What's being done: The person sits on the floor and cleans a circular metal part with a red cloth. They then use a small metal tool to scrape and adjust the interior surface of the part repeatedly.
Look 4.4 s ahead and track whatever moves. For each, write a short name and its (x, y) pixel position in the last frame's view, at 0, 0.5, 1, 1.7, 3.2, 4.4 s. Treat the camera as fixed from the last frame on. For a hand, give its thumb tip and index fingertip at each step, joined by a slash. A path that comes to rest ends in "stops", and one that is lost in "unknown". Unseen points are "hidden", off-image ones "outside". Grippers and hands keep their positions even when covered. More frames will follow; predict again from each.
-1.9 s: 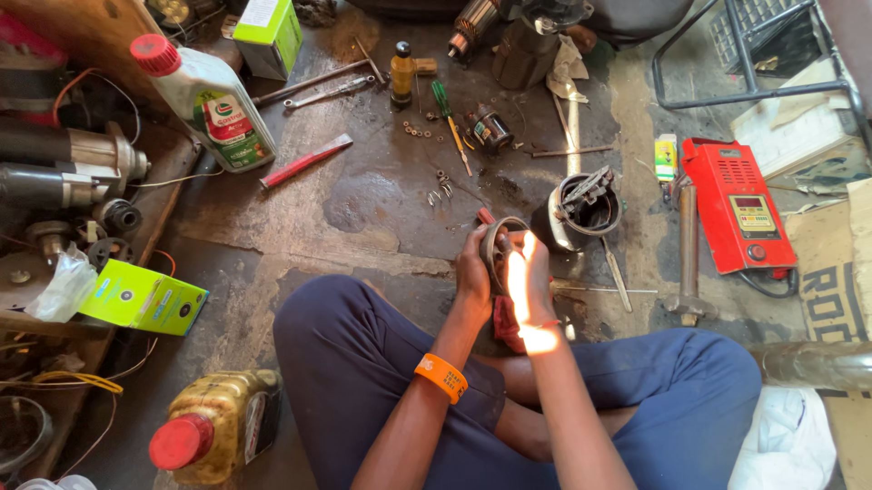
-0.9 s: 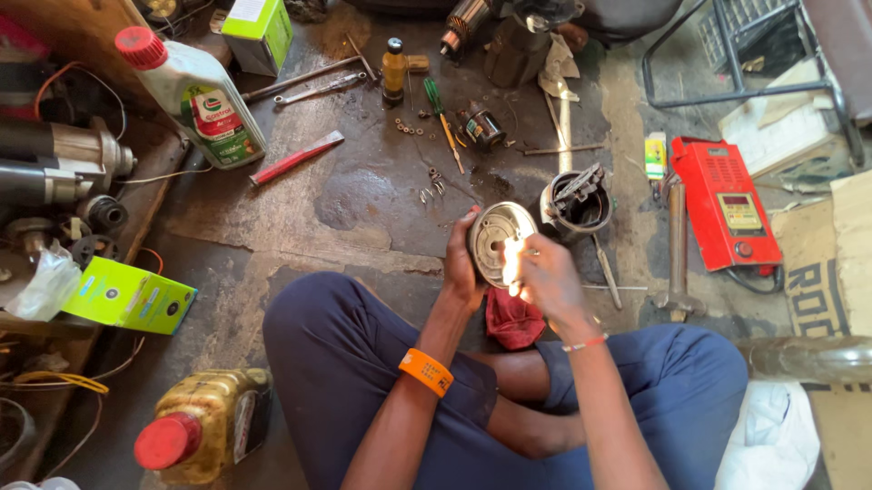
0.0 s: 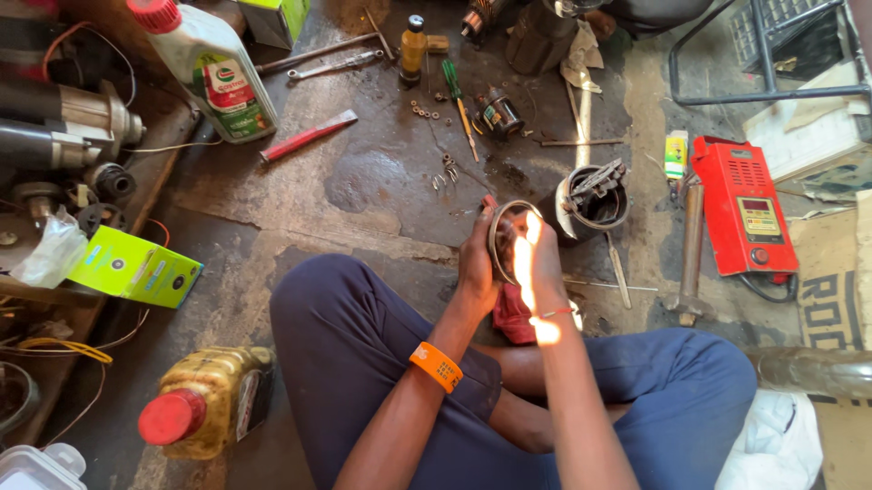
round metal end cap: (512, 241) (513, 243) (515, 247) (517, 247) (544, 249) (536, 240)
left hand: (484, 211)/(504, 216) (491, 213)/(509, 226) (493, 217)/(509, 229) (497, 218)/(513, 233) (503, 208)/(553, 212) (505, 217)/(532, 210)
right hand: (514, 218)/(511, 223) (510, 228)/(506, 230) (515, 244)/(506, 235) (518, 235)/(507, 240) (651, 258)/(638, 243) (532, 225)/(521, 239)

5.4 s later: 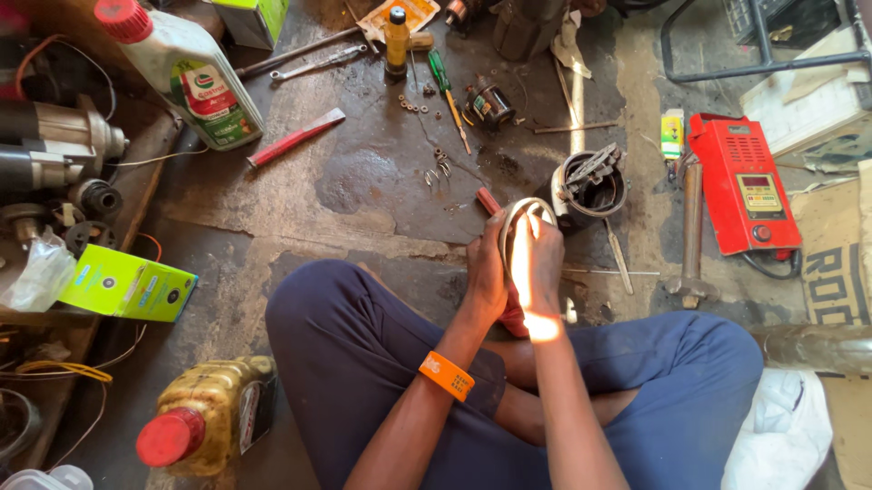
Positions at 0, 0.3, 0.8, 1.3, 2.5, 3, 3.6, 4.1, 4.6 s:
left hand: (495, 215)/(517, 216) (499, 216)/(521, 225) (501, 219)/(519, 225) (509, 216)/(523, 239) (517, 221)/(531, 238) (512, 220)/(524, 244) (512, 217)/(526, 242) (511, 220)/(523, 240) (505, 214)/(521, 237)
right hand: (521, 221)/(518, 235) (522, 225)/(517, 235) (521, 229)/(520, 240) (521, 231)/(521, 242) (536, 233)/(521, 245) (523, 235)/(517, 249) (524, 237)/(517, 249) (529, 233)/(520, 247) (519, 227)/(512, 243)

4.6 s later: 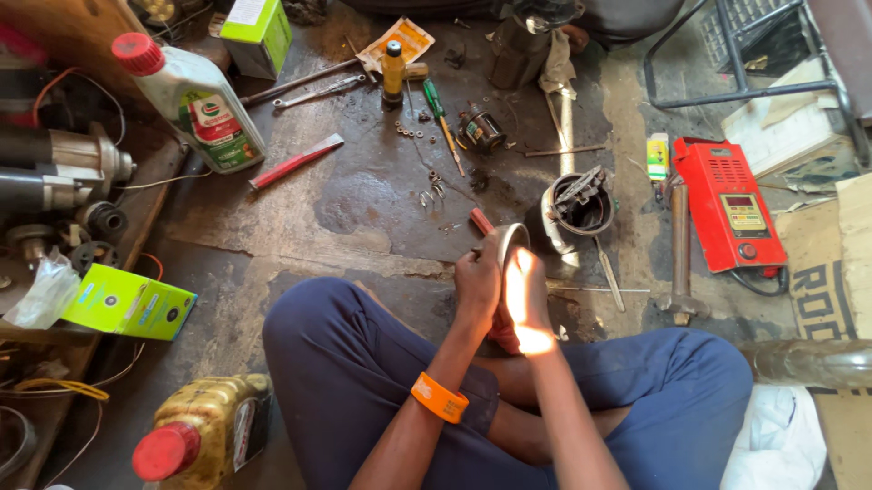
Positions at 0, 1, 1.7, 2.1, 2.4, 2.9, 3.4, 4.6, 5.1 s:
left hand: (493, 233)/(509, 255) (484, 232)/(503, 256) (473, 230)/(498, 227) (481, 231)/(504, 239) (479, 234)/(501, 236) (486, 233)/(505, 246) (485, 229)/(505, 242) (472, 230)/(503, 228) (479, 233)/(502, 236)
right hand: (507, 245)/(501, 260) (495, 247)/(481, 264) (540, 240)/(527, 258) (513, 239)/(504, 259) (505, 244)/(497, 255) (509, 240)/(502, 254) (513, 237)/(501, 249) (550, 258)/(533, 251) (508, 244)/(504, 232)

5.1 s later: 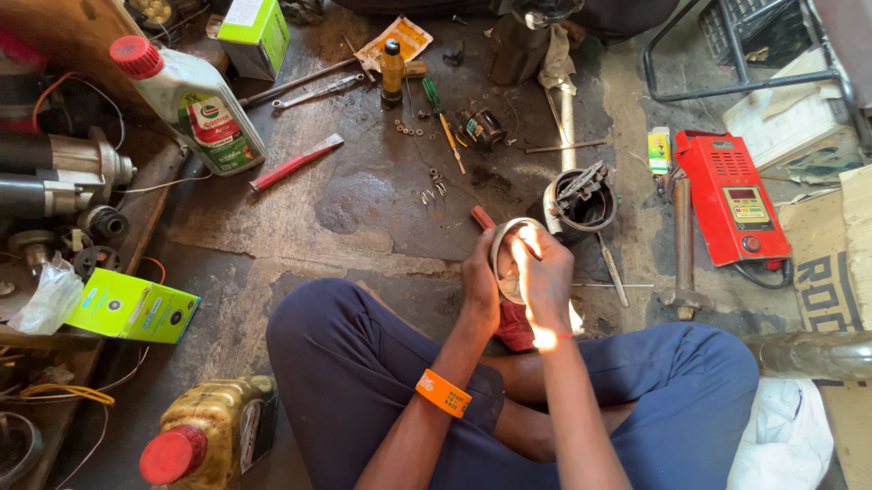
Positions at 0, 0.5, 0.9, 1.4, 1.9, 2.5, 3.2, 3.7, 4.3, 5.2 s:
round metal end cap: (516, 259) (506, 255) (504, 256) (503, 255) (505, 247) (505, 248) (504, 250) (500, 247) stops
right hand: (513, 243)/(508, 231) (505, 236)/(500, 244) (510, 241)/(502, 249) (503, 239)/(499, 251) (508, 237)/(505, 246) (516, 238)/(508, 246) (506, 240)/(497, 247) (498, 237)/(491, 246) (502, 232)/(495, 242) (496, 239)/(487, 251)

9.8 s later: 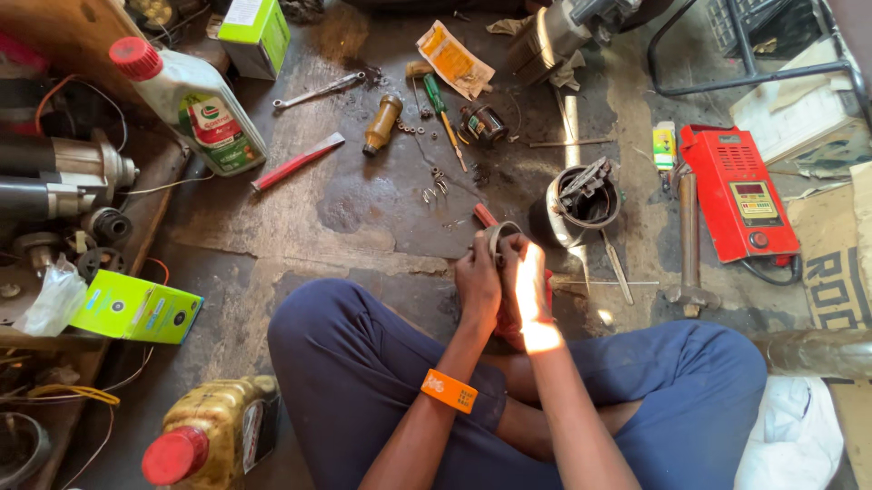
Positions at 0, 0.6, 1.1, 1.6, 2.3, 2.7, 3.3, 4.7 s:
round metal end cap: (504, 250) (497, 252) (498, 250) (501, 248) (510, 248) (518, 249) (537, 258) (527, 263)
small piece of sandpaper: hidden hidden hidden hidden (564, 261) (686, 297) (549, 266) (528, 252)
left hand: (478, 236)/(496, 255) (468, 238)/(496, 251) (469, 238)/(496, 252) (472, 235)/(499, 250) (463, 228)/(494, 219) (462, 221)/(515, 209) (487, 246)/(535, 220) (512, 239)/(520, 215)
right hand: (501, 242)/(494, 253) (496, 240)/(489, 252) (494, 244)/(490, 256) (499, 240)/(494, 256) (582, 256)/(577, 263) (693, 264)/(673, 278) (570, 255)/(564, 252) (518, 247)/(516, 254)

